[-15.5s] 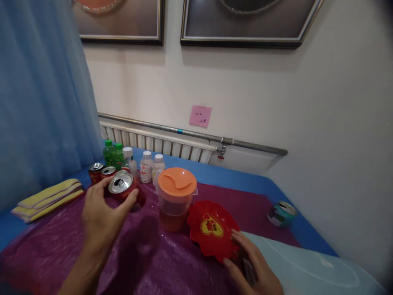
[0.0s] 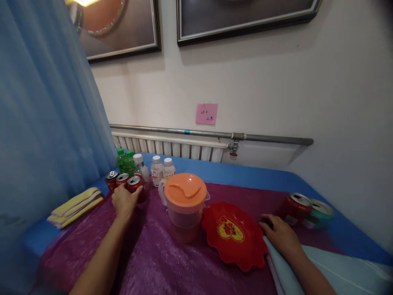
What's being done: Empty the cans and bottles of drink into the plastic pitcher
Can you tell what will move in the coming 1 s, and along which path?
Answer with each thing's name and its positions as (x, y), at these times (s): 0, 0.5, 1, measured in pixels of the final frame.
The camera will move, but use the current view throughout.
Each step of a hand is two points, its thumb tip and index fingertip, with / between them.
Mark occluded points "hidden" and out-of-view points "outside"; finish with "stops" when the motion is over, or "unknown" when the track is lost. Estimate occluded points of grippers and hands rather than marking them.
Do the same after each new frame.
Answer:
red drink can with yellow lettering: (136, 188) (128, 190) (218, 253)
left hand: (142, 185)/(130, 184) (129, 188)/(116, 183) (221, 285)/(196, 224)
right hand: (262, 221)/(259, 219) (267, 210)/(265, 205) (214, 288)/(210, 217)

